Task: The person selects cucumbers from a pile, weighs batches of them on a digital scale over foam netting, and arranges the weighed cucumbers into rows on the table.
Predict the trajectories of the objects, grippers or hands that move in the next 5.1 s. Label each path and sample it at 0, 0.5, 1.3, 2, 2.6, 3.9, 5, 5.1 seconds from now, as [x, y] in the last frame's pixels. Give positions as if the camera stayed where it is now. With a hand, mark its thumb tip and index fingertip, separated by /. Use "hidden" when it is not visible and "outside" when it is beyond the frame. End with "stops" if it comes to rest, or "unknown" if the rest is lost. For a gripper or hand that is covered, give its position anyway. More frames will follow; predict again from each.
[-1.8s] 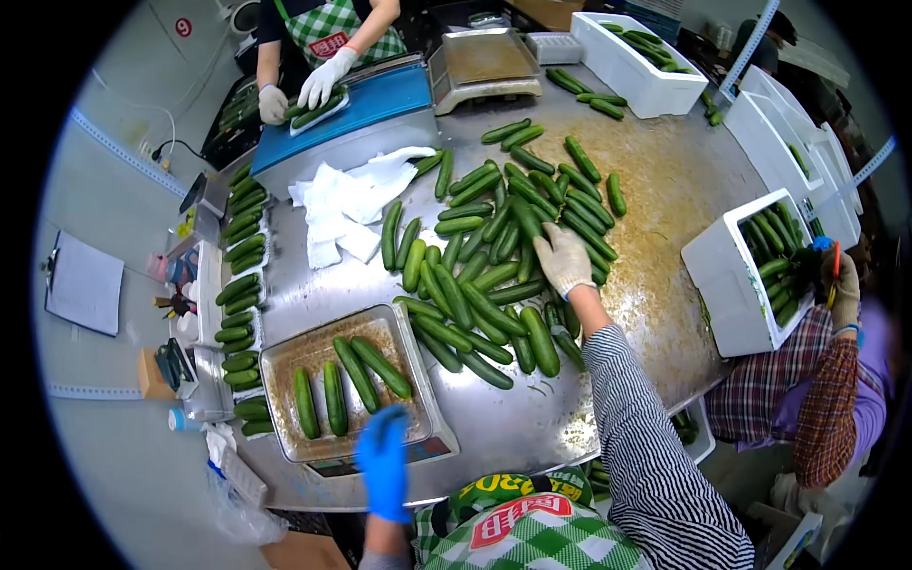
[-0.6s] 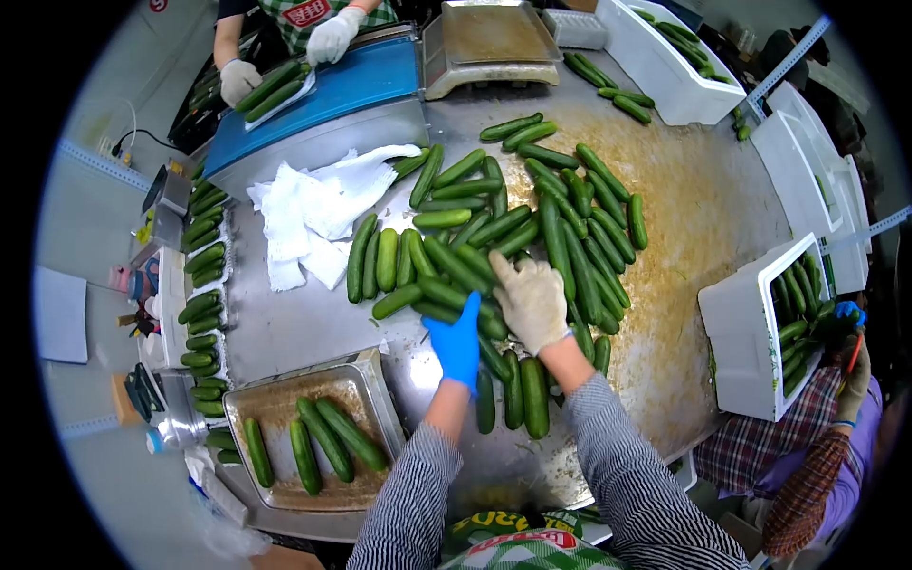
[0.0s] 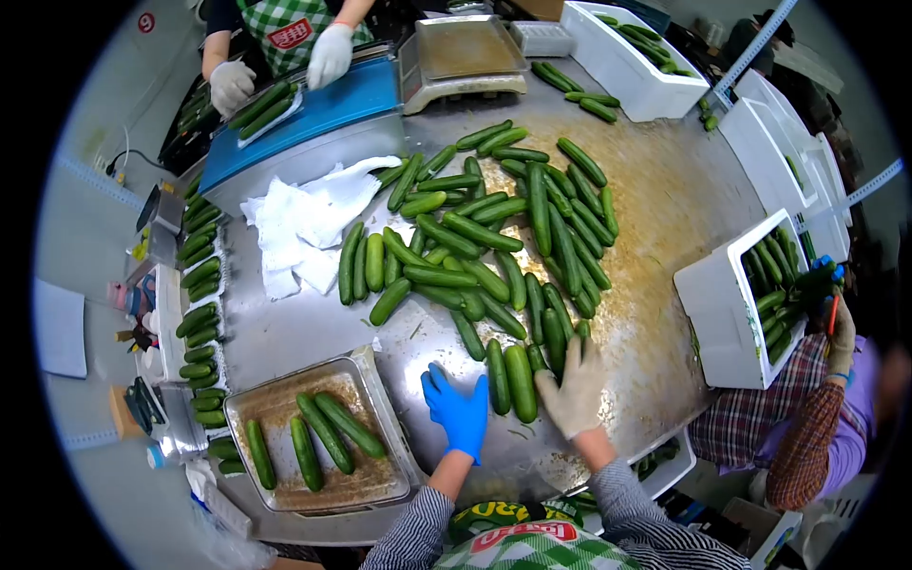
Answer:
green cucumber: hidden hidden hidden hidden hidden [486, 451] [395, 551] [409, 545]
green cucumber: [497, 376] [508, 338] [508, 352] stops
thick green cucumber: [520, 383] [529, 369] [529, 352] stops
dark green cucumber: hidden hidden [488, 358] [480, 359] [477, 354] [460, 372] stops
long dark cucumber: [564, 249] [564, 249] [564, 249] [564, 249] [563, 268] [658, 274] stops
left hand: [484, 376]/[429, 363] [507, 343]/[478, 325] [491, 396]/[462, 371] [484, 386]/[470, 384] [485, 384]/[474, 378] [467, 444]/[467, 438] [242, 498]/[232, 489] [238, 488]/[227, 479]
right hand: [547, 369]/[576, 334] [548, 345]/[575, 318] [518, 394]/[544, 360] [585, 338]/[603, 320] [580, 304]/[591, 286] [498, 499]/[484, 472] outside/[341, 559] outside/[356, 555]

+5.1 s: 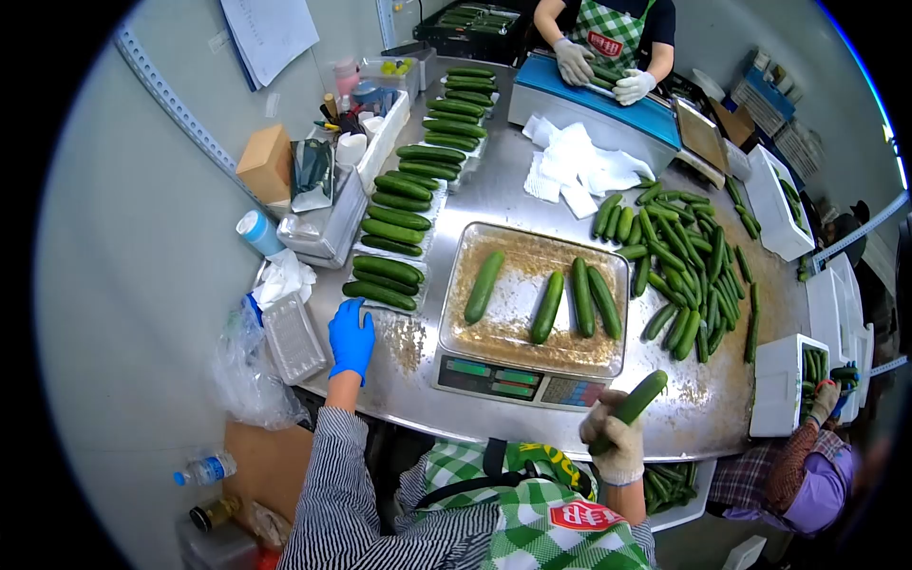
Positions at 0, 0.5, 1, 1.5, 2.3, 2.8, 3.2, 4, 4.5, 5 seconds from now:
green cucumber: [483, 286] [483, 286] [483, 286] [483, 286] [483, 286] [483, 286] [483, 286] [483, 286] [483, 286] [616, 280]
green cucumber: [630, 409] [619, 418] [632, 414] [663, 325] [612, 292] [614, 300] [614, 300] [602, 294] [600, 304] [600, 304]
clear plastic tray: [294, 339] [292, 329] [293, 331] [299, 338] [318, 350] [297, 353] [301, 348] [327, 328] [318, 333] [326, 331]
left hand: [365, 316]/[359, 300] [310, 339]/[303, 340] [302, 336]/[294, 339] [275, 337]/[263, 341] [341, 384]/[339, 392] [298, 388]/[295, 391] [309, 385]/[306, 390] [372, 343]/[368, 347] [360, 350]/[354, 353] [347, 358]/[339, 358]
right hand: [611, 427]/[605, 397] [611, 417]/[603, 402] [642, 407]/[631, 400] [672, 331]/[693, 320] [635, 336]/[629, 322] [680, 371]/[679, 358] [659, 355]/[657, 344] [602, 338]/[607, 303] [516, 348]/[520, 312] [631, 315]/[642, 292]

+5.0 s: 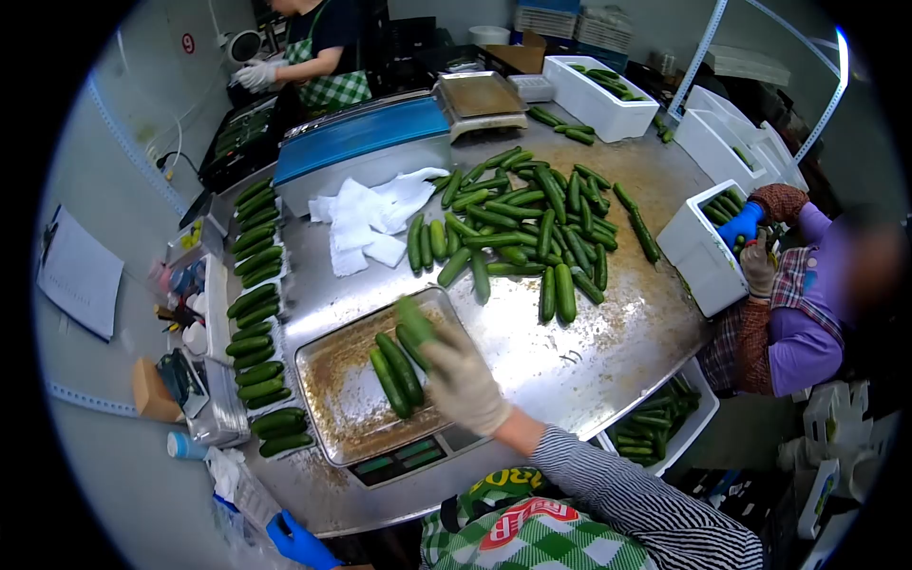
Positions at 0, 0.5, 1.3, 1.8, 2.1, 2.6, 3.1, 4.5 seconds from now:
green cucumber: [419, 328] [500, 331] stops
green cucumber: [547, 294] [549, 283] [539, 322] [504, 313] [451, 334] [452, 334] [448, 330] [494, 312]
clear plastic tray: [256, 502] [265, 484] [271, 506] [264, 504] [261, 512] [253, 521] [258, 508] [255, 469]
left hand: [283, 511]/[281, 514] [293, 486]/[290, 494] [295, 520]/[291, 523] [297, 517]/[299, 522] [298, 526]/[298, 530] [287, 527]/[285, 529] [294, 508]/[293, 511] [291, 480]/[290, 482]
right hand: [432, 366]/[425, 341] [544, 310]/[552, 293] [550, 311]/[535, 325] [507, 324]/[507, 304] [463, 331]/[466, 311] [539, 331]/[530, 333] [459, 370]/[448, 341] [433, 311]/[433, 295]

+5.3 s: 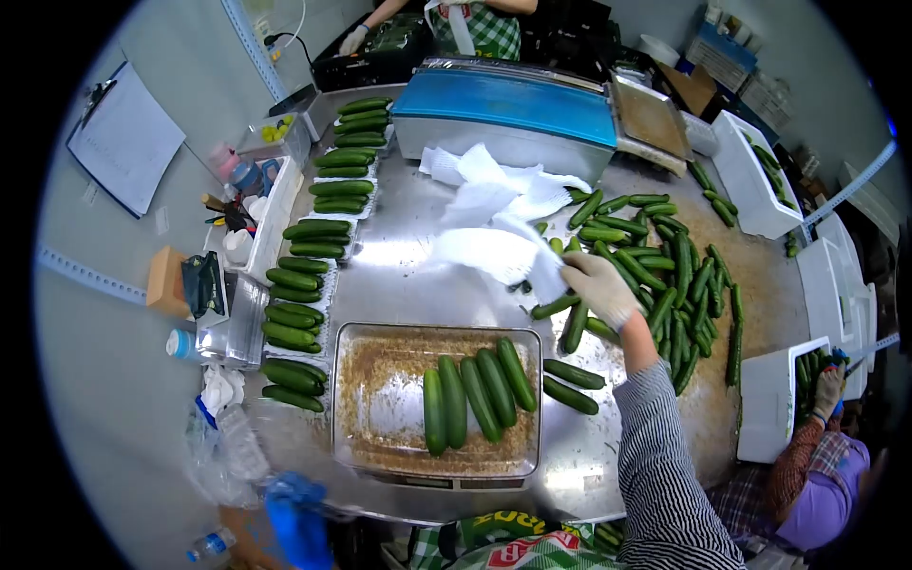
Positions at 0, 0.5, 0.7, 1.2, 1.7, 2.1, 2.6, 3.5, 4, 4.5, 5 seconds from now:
clear plastic tray: [335, 502] [610, 515] [593, 511] [518, 535] [476, 531] [508, 531] [481, 535] [468, 551] outside [290, 496] [288, 461]
white foam net: [492, 256] [607, 411] [588, 490] [512, 530] [452, 526] [456, 515] [568, 486] [464, 540] [451, 562] [289, 487] [289, 453]
left hand: [295, 493]/[299, 496] [560, 535]/[560, 526] [555, 552]/[557, 540] [469, 551]/[470, 542] [449, 565]/[445, 560] [469, 566]/[463, 558] [451, 560]/[454, 554] outside outside [300, 530]/[287, 518] [288, 497]/[277, 482]
right hand: [566, 271]/[562, 265] [619, 486]/[618, 477] [585, 533]/[581, 512] [580, 509]/[574, 491] [553, 333]/[564, 310] [510, 478]/[492, 442] [606, 487]/[595, 477] outside/[458, 569] outside [476, 448]/[494, 426] [515, 399]/[531, 366]

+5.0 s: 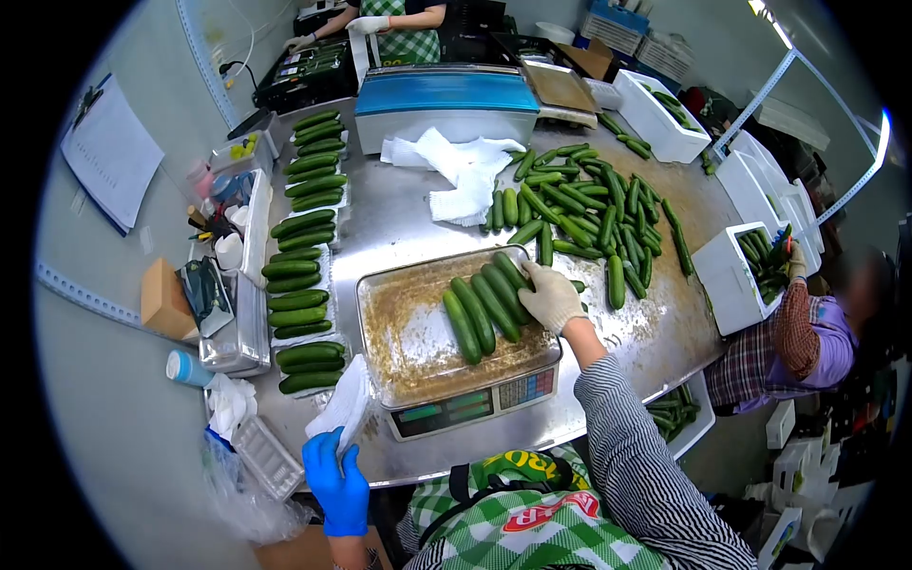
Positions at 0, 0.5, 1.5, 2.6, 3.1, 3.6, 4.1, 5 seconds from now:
green cucumber: [494, 306] [471, 303] [442, 334] [442, 334] [442, 334] [438, 324] [419, 343] [424, 326]
green cucumber: [506, 294] [492, 301] [490, 298] [455, 316] [454, 327] [434, 326] [434, 326] [448, 311]
green cucumber: [513, 275] [516, 290] [509, 283] [464, 298] [448, 324] [448, 324] [448, 324] [465, 300]
clear plastic tray: [343, 406] [346, 398] [335, 414] [326, 436] [318, 436] [315, 441] [321, 440] [335, 428]
white foam net: [341, 402] [344, 394] [332, 410] [323, 432] [315, 432] [313, 438] [319, 436] [333, 424]
left hand: [350, 452]/[337, 434] [352, 443]/[337, 426] [350, 456]/[333, 440] [343, 477]/[325, 465] [333, 478]/[315, 466] [330, 482]/[312, 469] [335, 482]/[317, 469] [353, 470]/[334, 457]
right hand: [525, 290]/[528, 263] [461, 342]/[468, 319] [507, 329]/[510, 292] [465, 337]/[475, 321] [465, 347]/[483, 344] [438, 371]/[453, 356] [433, 376]/[452, 360] [459, 348]/[465, 322]

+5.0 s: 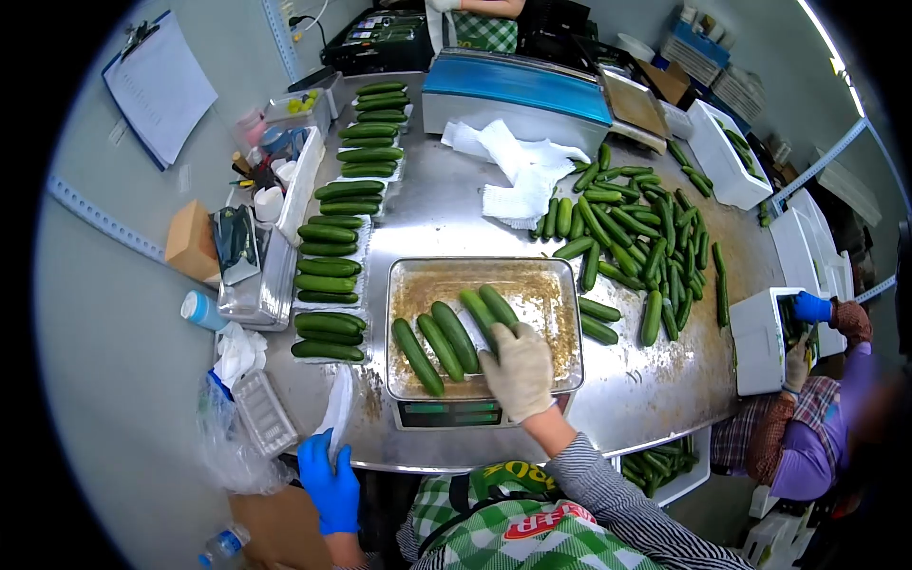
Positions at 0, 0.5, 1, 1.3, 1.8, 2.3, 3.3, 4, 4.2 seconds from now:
green cucumber: [418, 356] [418, 356] [454, 357] [466, 357] [456, 372] [464, 366] stops
green cucumber: [440, 346] [440, 346] [463, 340] [475, 339] [465, 362] [461, 348] [461, 348] [461, 348] hidden
green cucumber: [456, 336] [456, 336] [463, 323] [467, 315] [465, 341] [471, 329] [496, 320] stops
green cucumber: [480, 316] [518, 299] [518, 299] [518, 299] [518, 299] [518, 299] [518, 299] [512, 308] [473, 353]
green cucumber: [500, 309] [536, 289] [536, 289] [536, 289] [536, 289] [536, 289] [536, 289] [520, 291] [470, 332]
clear plastic tray: [338, 408] [342, 411] [369, 405] [440, 363] [465, 360] [464, 350] [476, 348] stops
white foam net: [336, 403] [340, 407] [368, 402] [433, 358] [465, 357] [463, 347] [476, 345] stops
left hand: [346, 452]/[330, 436] [351, 452]/[336, 435] [364, 440]/[369, 424] [434, 398]/[449, 383] [441, 390]/[455, 375] [442, 387]/[453, 368] [459, 378]/[440, 330] [463, 379]/[407, 328] [467, 377]/[408, 325]
right hand: [482, 356]/[494, 332] [444, 374]/[470, 324] [468, 381]/[477, 313] [479, 379]/[475, 305] [485, 349]/[489, 337] [485, 361]/[489, 330] [504, 386]/[499, 363] [529, 331]/[535, 274] [501, 362]/[500, 309]

